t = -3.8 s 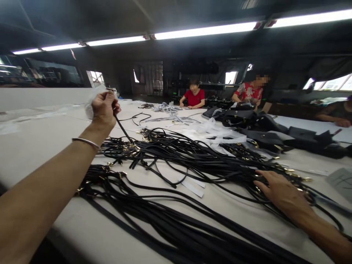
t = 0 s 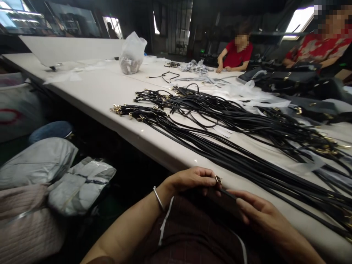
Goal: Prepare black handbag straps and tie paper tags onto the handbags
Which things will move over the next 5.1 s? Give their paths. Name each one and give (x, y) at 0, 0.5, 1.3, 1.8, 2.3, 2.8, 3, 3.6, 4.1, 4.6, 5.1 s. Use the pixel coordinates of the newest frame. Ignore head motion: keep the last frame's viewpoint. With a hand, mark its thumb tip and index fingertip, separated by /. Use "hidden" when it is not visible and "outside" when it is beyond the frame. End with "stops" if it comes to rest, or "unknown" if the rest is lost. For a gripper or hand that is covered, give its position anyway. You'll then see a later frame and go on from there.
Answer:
short black strap with gold buckle: (217, 182) (198, 169) (192, 171) (207, 172) (227, 183) (233, 195) (231, 193) (227, 190) (229, 189) (229, 188) (226, 186)
long black strap with gold clasp: (231, 197) (226, 182) (245, 193) (217, 179) (237, 177) (257, 187) (253, 185) (242, 187) (243, 188) (242, 188) (240, 188)
left hand: (219, 183)/(219, 188) (207, 168)/(210, 171) (194, 156)/(199, 158) (210, 163)/(213, 168) (226, 184)/(228, 181) (237, 198)/(237, 201) (231, 194)/(229, 196) (233, 187)/(234, 193) (235, 188)/(238, 188) (233, 189)/(234, 191) (235, 186)/(233, 186)
right hand: (233, 197)/(223, 195) (224, 178)/(227, 191) (238, 188)/(236, 190) (214, 173)/(212, 183) (232, 162)/(219, 162) (292, 164)/(269, 159) (260, 182)/(249, 177) (246, 185)/(239, 181) stops

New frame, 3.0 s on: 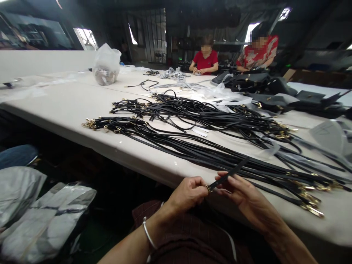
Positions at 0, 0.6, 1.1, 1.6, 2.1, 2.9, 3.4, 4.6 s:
short black strap with gold buckle: (208, 190) (204, 188) (206, 187) (206, 186) (204, 184) (206, 193) (196, 184) (185, 184)
long black strap with gold clasp: (224, 178) (216, 182) (217, 182) (217, 183) (216, 184) (211, 194) (206, 188) (195, 194)
left hand: (208, 191)/(207, 193) (207, 184)/(211, 190) (209, 185)/(214, 184) (209, 186)/(211, 187) (210, 183)/(210, 183) (213, 191)/(206, 187) (207, 191)/(206, 181) (196, 194)/(196, 177)
right hand: (229, 174)/(221, 172) (218, 180)/(214, 177) (218, 180)/(215, 179) (218, 180)/(214, 180) (217, 181)/(214, 179) (208, 185)/(209, 189) (204, 177)/(200, 172) (190, 178)/(198, 188)

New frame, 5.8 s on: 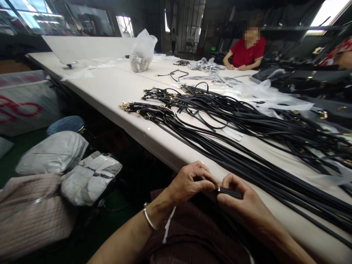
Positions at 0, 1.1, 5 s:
short black strap with gold buckle: (212, 187) (201, 194) hidden
long black strap with gold clasp: (230, 193) (219, 193) hidden
left hand: (219, 190)/(218, 185) (218, 199)/(212, 189) (185, 107)/(187, 109)
right hand: (216, 193)/(226, 193) (224, 189)/(220, 212) unknown

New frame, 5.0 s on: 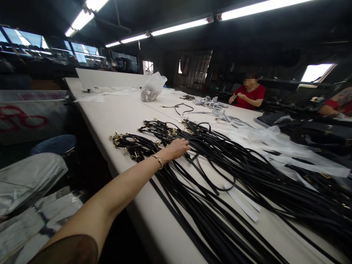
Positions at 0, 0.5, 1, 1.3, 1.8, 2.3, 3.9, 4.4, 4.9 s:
short black strap with gold buckle: hidden (184, 137) hidden hidden outside outside (168, 175) (103, 208) hidden
left hand: (183, 148)/(186, 150) (187, 137)/(190, 137) unknown

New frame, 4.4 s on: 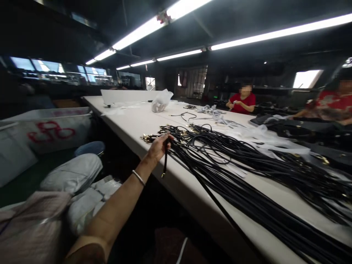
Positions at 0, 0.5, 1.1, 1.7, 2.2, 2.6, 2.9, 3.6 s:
short black strap with gold buckle: (166, 158) (248, 240) (236, 224) (244, 235) (278, 263) (271, 251) (265, 249) (259, 252)
long black strap with gold clasp: (217, 203) (257, 259) (271, 253) (260, 240) (315, 253) (295, 251) (286, 247) (277, 250)
left hand: (172, 133)/(173, 138) (258, 230)/(258, 246) (243, 213)/(252, 230) (263, 235)/(255, 223) outside (280, 257)/outside (272, 254)/(266, 263) (266, 249)/(264, 249)

